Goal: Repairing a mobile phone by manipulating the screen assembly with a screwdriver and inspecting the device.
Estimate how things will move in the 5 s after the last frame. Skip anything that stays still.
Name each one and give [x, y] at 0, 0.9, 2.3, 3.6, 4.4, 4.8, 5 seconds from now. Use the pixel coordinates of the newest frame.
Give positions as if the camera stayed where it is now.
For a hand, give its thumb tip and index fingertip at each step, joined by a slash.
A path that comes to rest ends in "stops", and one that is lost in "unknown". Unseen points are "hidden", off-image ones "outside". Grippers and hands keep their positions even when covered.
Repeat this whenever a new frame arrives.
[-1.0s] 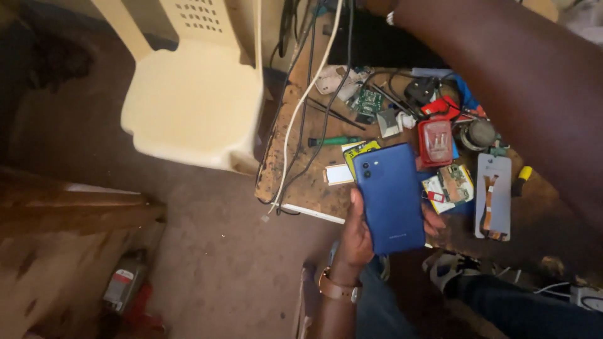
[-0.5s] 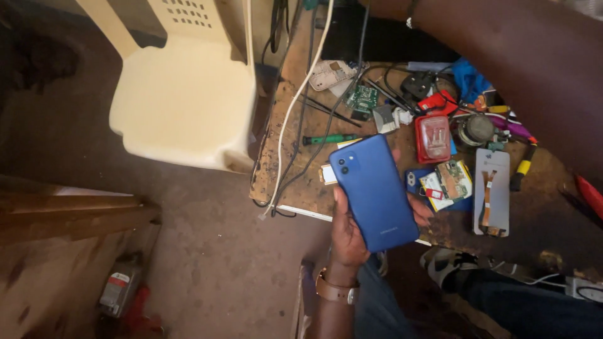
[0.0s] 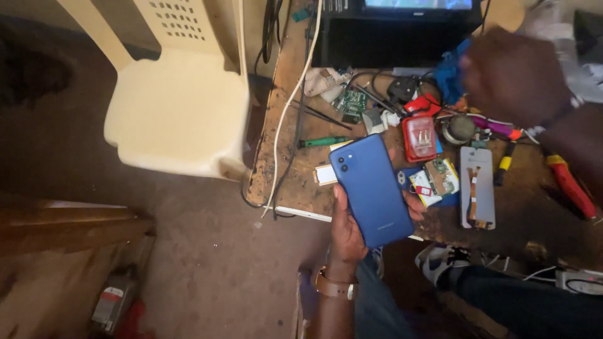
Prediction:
blue Samsung phone: [371, 191] [367, 186] [425, 234] [419, 233] [410, 228] [424, 234] [421, 233]
black smartphone with lit screen: [418, 5] hidden [476, 243] [481, 225] [474, 226] [487, 230] [489, 229]
left hand: [336, 188]/[372, 167] [329, 186]/[372, 157] [426, 259]/[435, 221] [417, 257]/[427, 219] [408, 248]/[413, 217] [426, 257]/[433, 225] [421, 254]/[429, 222]

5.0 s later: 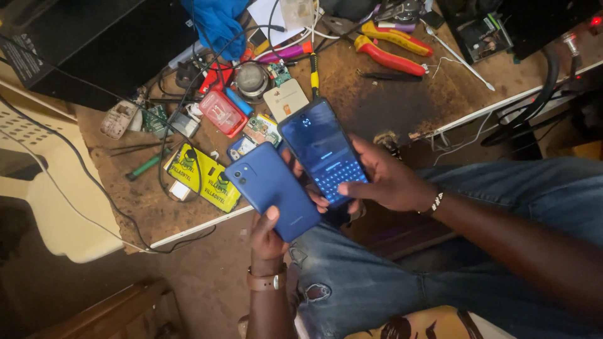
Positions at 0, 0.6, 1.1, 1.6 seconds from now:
right hand: [340, 191]/[324, 148] [354, 183]/[326, 147] [349, 186]/[329, 135] [343, 196]/[329, 133]

